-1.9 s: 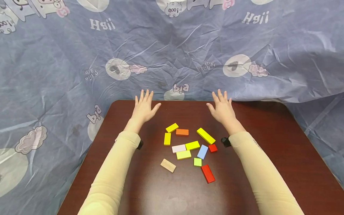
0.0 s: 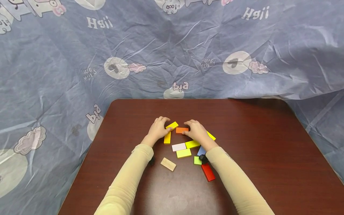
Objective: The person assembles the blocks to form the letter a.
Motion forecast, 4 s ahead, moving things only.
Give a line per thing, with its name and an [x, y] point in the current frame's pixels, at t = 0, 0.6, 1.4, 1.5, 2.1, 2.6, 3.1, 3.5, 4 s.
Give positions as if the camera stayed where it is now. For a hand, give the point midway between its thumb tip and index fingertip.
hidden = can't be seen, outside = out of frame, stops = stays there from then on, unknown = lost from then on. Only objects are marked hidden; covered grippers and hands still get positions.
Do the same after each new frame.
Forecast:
orange block: [182, 130] [183, 129] [184, 124] stops
long yellow block: [210, 136] [210, 136] [210, 136] [210, 136] [210, 136] [206, 134] [203, 133] [200, 132] [197, 131]
right hand: [187, 128] [188, 129] [190, 124] [189, 124] [190, 123] [208, 128] [206, 132] [203, 131] [200, 130]

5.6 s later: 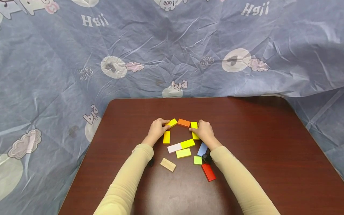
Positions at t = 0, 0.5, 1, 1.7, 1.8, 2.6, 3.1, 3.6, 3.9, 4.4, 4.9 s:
left hand: [174, 124] [174, 124] [174, 124] [175, 122] [177, 121] [187, 122] [185, 121] [176, 123] [177, 122] [171, 122] [175, 138]

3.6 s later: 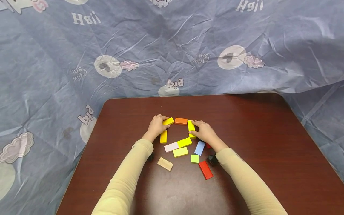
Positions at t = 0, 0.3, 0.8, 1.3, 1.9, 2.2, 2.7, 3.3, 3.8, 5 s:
pale pink block: [171, 147] [171, 147] [171, 147] [171, 147] [171, 147] [171, 147] [175, 145] [175, 144] [174, 141] [174, 140]
left hand: [173, 122] [173, 121] [167, 121] [172, 137] [168, 142] [174, 140] [183, 144] [183, 144] [183, 141] [182, 141]

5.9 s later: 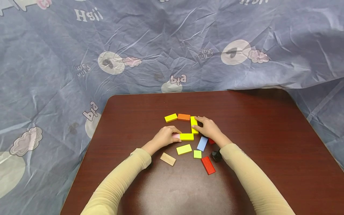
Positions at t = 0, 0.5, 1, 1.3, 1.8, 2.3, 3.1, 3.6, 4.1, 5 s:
small red square block: [212, 142] [212, 142] [212, 139] [211, 132] [207, 135] [200, 138] [197, 137] stops
light blue block: [203, 143] [203, 143] [203, 143] [203, 143] [202, 145] [197, 149] stops
small light green square block: [198, 154] [198, 154] [198, 154] [198, 154] [198, 155] [194, 160] stops
right hand: [198, 122] [211, 132] [216, 139] [214, 134] [210, 136] [205, 139] [203, 139] [203, 138] [203, 139] [199, 150]

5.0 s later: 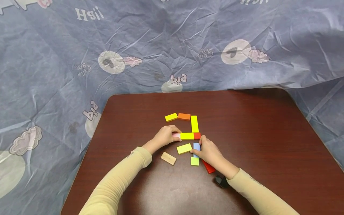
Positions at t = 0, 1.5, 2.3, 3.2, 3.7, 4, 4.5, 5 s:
right hand: [199, 149] [202, 141] [199, 120] [198, 121] [199, 122] [200, 132] [201, 135] [200, 135]

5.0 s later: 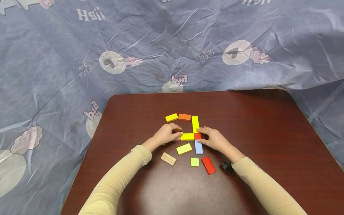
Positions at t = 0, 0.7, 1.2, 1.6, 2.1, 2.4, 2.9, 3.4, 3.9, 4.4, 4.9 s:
left hand: [186, 132] [182, 116] [186, 117] [186, 117] [187, 117] [184, 116] [175, 119] [176, 118] [174, 115] [168, 125] [167, 138]

